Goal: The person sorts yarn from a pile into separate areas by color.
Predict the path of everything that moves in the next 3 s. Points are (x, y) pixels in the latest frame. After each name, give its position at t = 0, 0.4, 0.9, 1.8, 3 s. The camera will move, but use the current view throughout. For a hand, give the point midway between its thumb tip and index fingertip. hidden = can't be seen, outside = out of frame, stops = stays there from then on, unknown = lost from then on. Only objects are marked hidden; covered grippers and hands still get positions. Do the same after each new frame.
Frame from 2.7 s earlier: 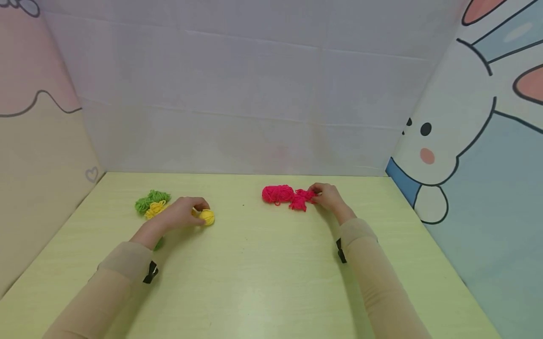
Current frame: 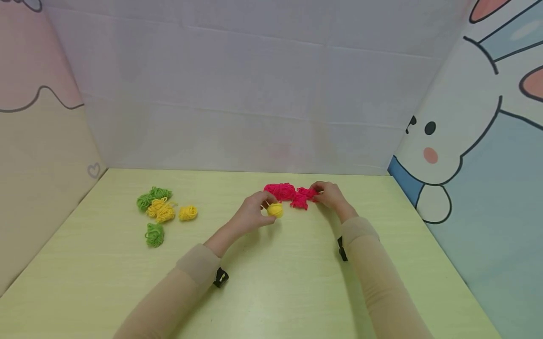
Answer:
round yellow yarn ball: (275, 210) (280, 214) (290, 217) stops
left hand: (275, 212) (281, 215) (290, 217) (294, 219) (257, 199)

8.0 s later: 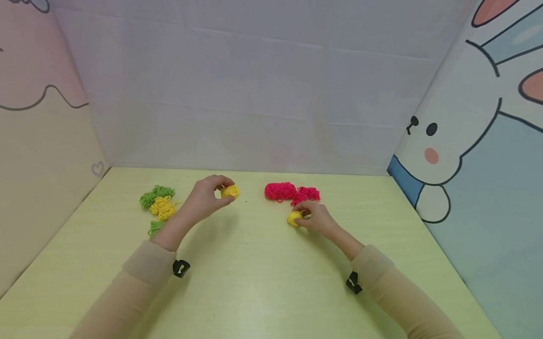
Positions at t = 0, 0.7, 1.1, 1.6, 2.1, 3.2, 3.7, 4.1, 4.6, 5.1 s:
small yellow yarn roll: (230, 192) (264, 200) (271, 208) (275, 214) (276, 216) stops
left hand: (233, 193) (266, 202) (274, 210) (277, 214) (279, 216) (273, 200) (261, 191) (246, 186) (219, 184) (195, 187)

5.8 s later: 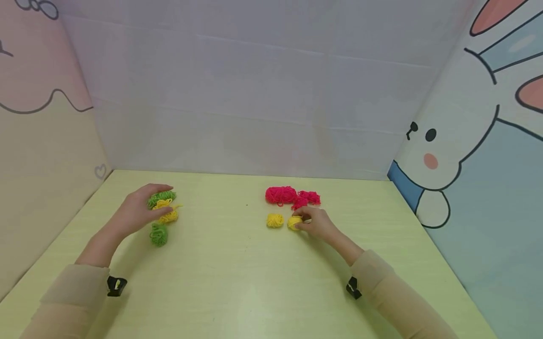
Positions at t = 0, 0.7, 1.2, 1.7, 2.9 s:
loose yellow yarn bundle: (166, 212) (166, 212) (165, 225) (166, 228) (182, 242)
left hand: (170, 199) (165, 212) (167, 216) (167, 219) (172, 222)

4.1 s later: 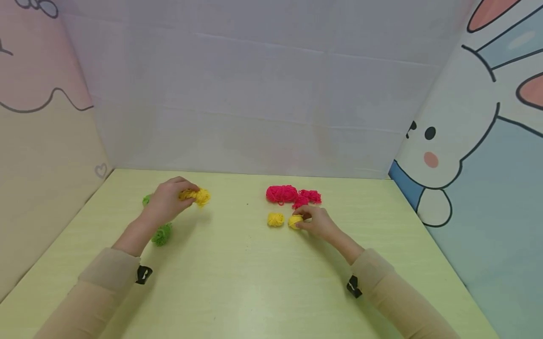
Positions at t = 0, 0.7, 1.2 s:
loose yellow yarn bundle: hidden (218, 200) (236, 203)

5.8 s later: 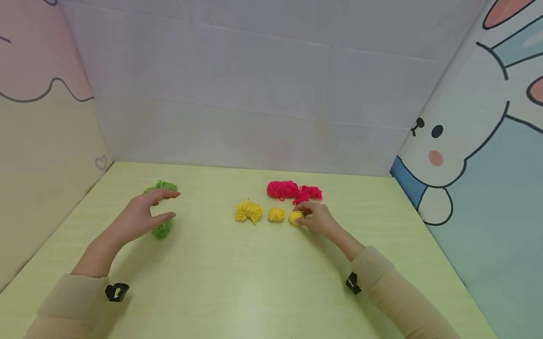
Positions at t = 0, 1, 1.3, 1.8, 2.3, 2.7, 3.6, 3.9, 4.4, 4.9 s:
small green yarn bundle: (162, 229) (162, 229) (162, 227) (164, 225) (166, 224) (173, 219) (184, 210) (194, 207) (219, 200) (240, 206)
left hand: (176, 205) (163, 218) (165, 222) (167, 225) (170, 224) (174, 219) (188, 212) (197, 210) (220, 206) (242, 211)

